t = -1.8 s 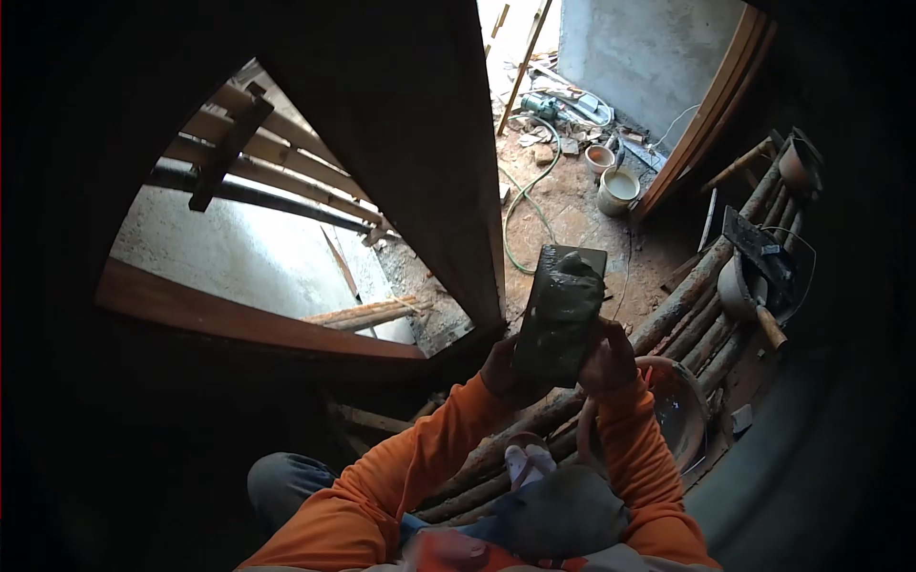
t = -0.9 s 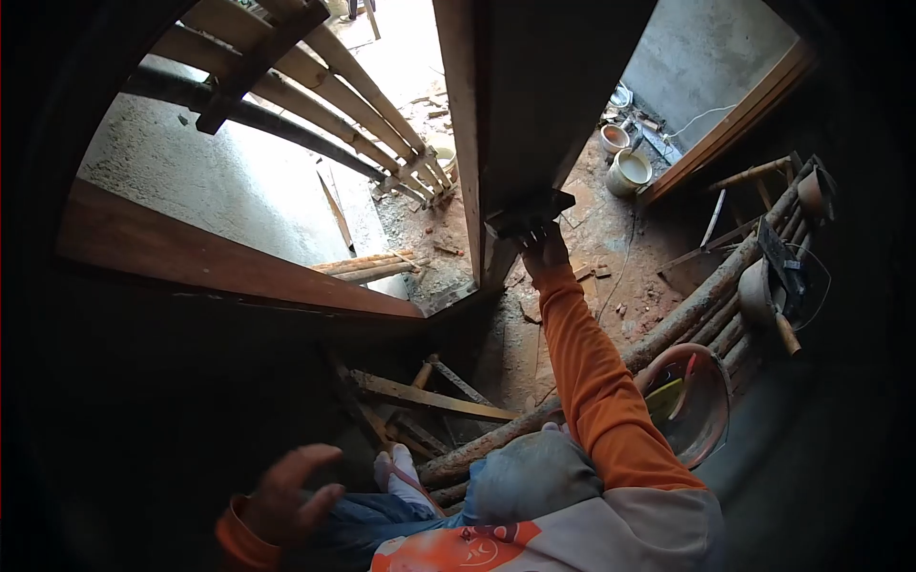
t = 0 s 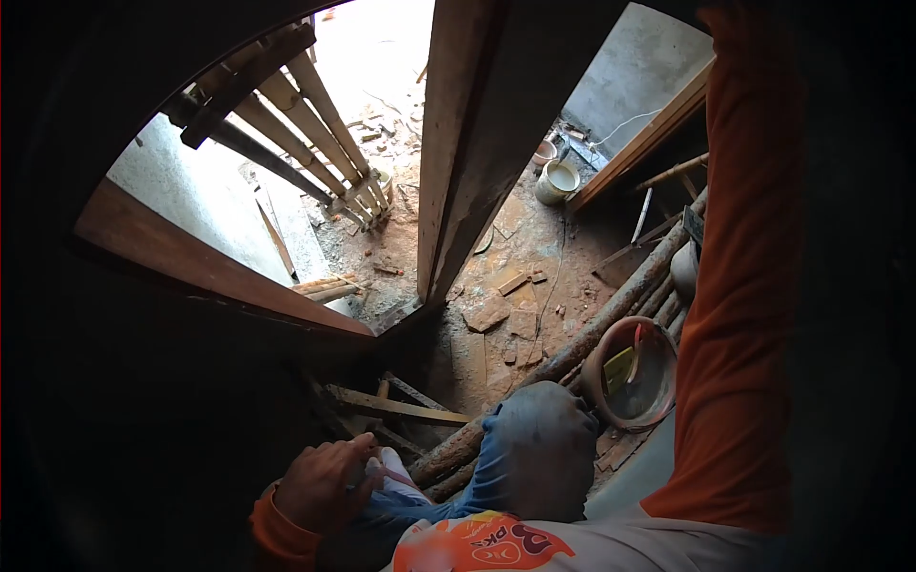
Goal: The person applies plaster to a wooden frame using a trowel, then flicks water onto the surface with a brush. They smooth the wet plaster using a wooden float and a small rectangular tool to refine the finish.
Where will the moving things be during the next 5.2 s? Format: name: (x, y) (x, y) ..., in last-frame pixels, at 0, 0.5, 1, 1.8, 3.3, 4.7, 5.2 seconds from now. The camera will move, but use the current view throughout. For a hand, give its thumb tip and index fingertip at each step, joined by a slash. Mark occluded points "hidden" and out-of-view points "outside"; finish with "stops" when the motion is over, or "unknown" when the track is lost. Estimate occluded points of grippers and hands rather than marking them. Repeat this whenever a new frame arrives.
dark rectangular plastering float: (522, 182) (521, 212) (496, 229) (625, 25) (617, 25) (492, 222) (513, 187)
left hand: (374, 476)/(371, 436) (353, 481)/(345, 440) (371, 469)/(364, 427) (372, 467)/(369, 420) (380, 459)/(376, 415) (378, 458)/(370, 413) (382, 450)/(376, 408)

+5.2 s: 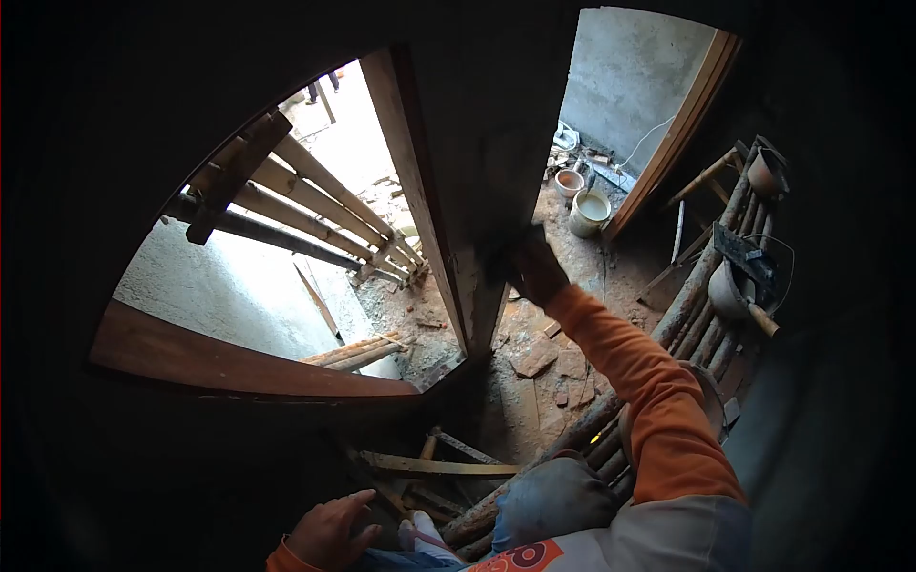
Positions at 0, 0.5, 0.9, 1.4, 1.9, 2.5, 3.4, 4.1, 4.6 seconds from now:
dark rectangular plastering float: (512, 250) (534, 107) (498, 288) (494, 248) (489, 189) (517, 255) (513, 232) (516, 222) (486, 298)
left hand: (382, 530)/(375, 492) (381, 526)/(376, 488) (376, 528)/(368, 492) (373, 528)/(362, 492) (370, 530)/(361, 491) (369, 528)/(363, 490) (364, 526)/(362, 488) (369, 522)/(361, 483) (362, 528)/(354, 491)
right hand: (510, 251)/(510, 234) (541, 105)/(538, 73) (497, 298)/(494, 283) (484, 271)/(483, 255) (495, 213)/(487, 186) (514, 271)/(513, 261) (508, 243)/(508, 229) (524, 227)/(526, 209) (485, 315)/(477, 301)

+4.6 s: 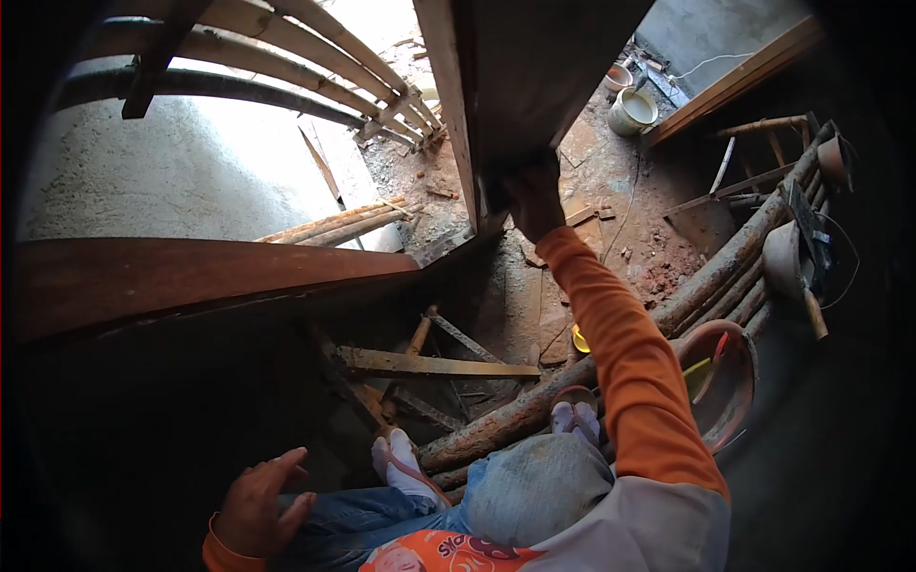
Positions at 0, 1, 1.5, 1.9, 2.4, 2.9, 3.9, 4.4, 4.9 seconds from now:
dark rectangular plastering float: (518, 172) (538, 162) (593, 208) hidden hidden hidden hidden hidden outside
left hand: (311, 499)/(300, 450) (309, 507)/(303, 458) (325, 514)/(314, 468) (339, 538)/(338, 507) (344, 546)/(335, 494) (341, 555)/(331, 506) (338, 546)/(327, 505) (339, 534)/(338, 487) (334, 546)/(327, 499)
right hand: (512, 194)/(505, 174) (535, 172)/(534, 160) (624, 207)/(619, 186) unknown

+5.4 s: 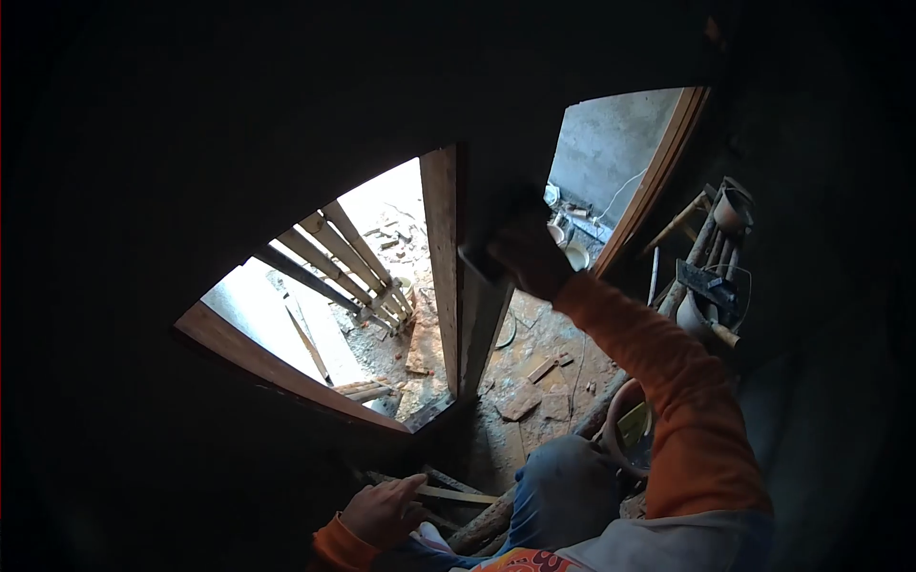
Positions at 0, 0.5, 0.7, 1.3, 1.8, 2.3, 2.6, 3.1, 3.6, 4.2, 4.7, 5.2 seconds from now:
dark rectangular plastering float: (501, 233) (500, 227) (499, 225) (543, 37) (571, 61) (532, 233) (560, 177) (555, 169) (555, 150) (546, 106) (548, 195) (547, 208)
right hand: (506, 247)/(498, 225) (537, 26)/outside (502, 250)/(494, 225) (554, 64)/(552, 29) (582, 76)/(588, 46) (532, 230)/(534, 220) (555, 175)/(563, 168) (554, 167)/(561, 153) (545, 149)/(553, 137) (551, 90)/(547, 88) (547, 195)/(551, 179) (540, 208)/(547, 197)

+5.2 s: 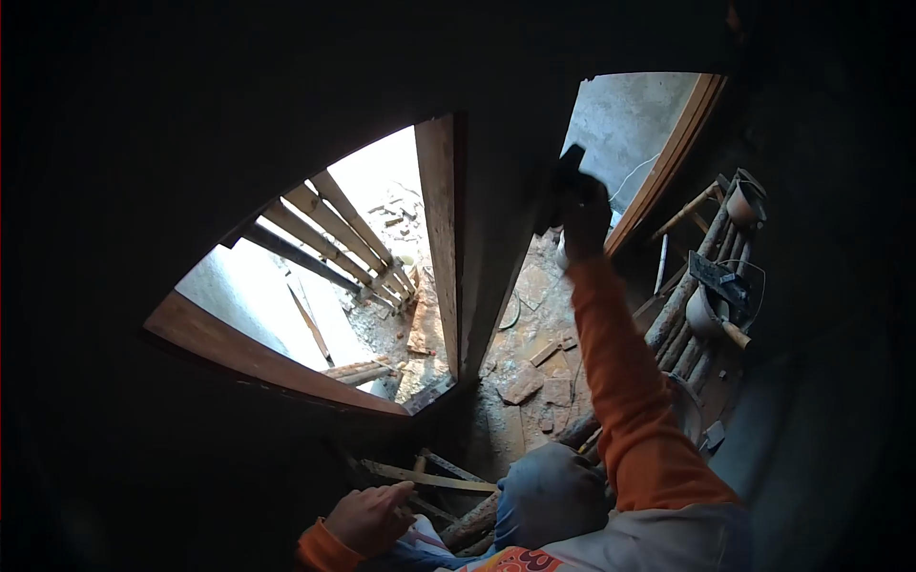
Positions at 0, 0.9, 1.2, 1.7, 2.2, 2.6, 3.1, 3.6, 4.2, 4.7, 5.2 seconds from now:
dark rectangular plastering float: (558, 189) (508, 214) (488, 248) (486, 251) (461, 354) (556, 210) (529, 243) (530, 260) (546, 221) (524, 220) (507, 253)
right hand: (551, 188)/(558, 176) (500, 229)/(510, 210) (490, 273)/(483, 256) (489, 271)/(483, 264) (455, 362)/(450, 354) (558, 222)/(565, 203) (498, 251)/(510, 224) (510, 263)/(516, 245) (541, 232)/(545, 219) (522, 235)/(530, 220) (502, 259)/(509, 243)

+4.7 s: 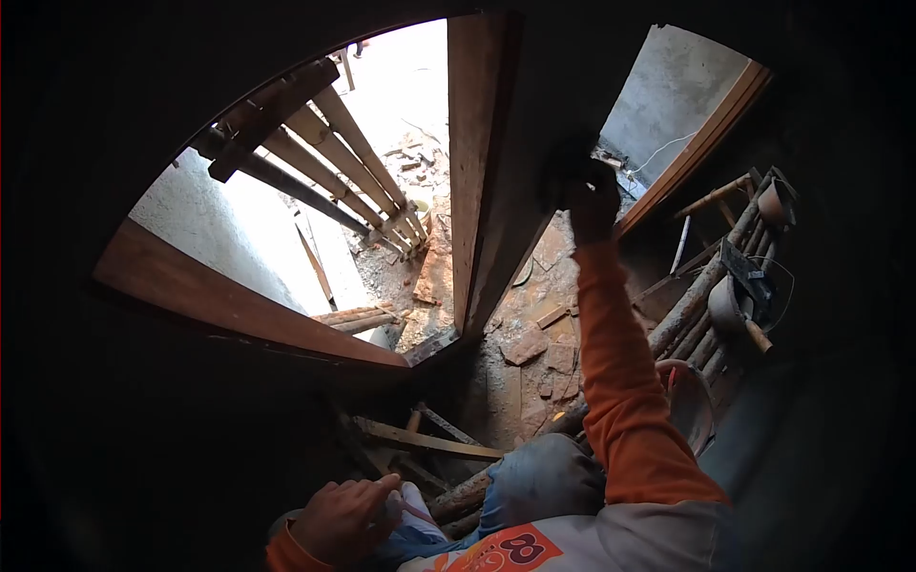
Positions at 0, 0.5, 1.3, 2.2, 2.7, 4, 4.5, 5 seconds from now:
dark rectangular plastering float: (565, 169) (539, 204) (510, 252) (698, 389) (675, 434) hidden hidden hidden
small rectangular finishing block: hidden hidden hidden hidden hidden (487, 234) (445, 271) (449, 266)
left hand: (401, 520)/(395, 477) (392, 514)/(389, 469) (397, 514)/(395, 468) (403, 502)/(416, 455) (416, 494)/(419, 448) (402, 516)/(402, 471) (408, 512)/(406, 467) (403, 509)/(398, 462)
right hand: (561, 185)/(572, 169) (533, 210)/(542, 193) (506, 260)/(514, 236) (713, 368)/(704, 358) (679, 414)/(685, 409) (504, 236)/(516, 215) (466, 267)/(483, 239) (465, 267)/(483, 239)

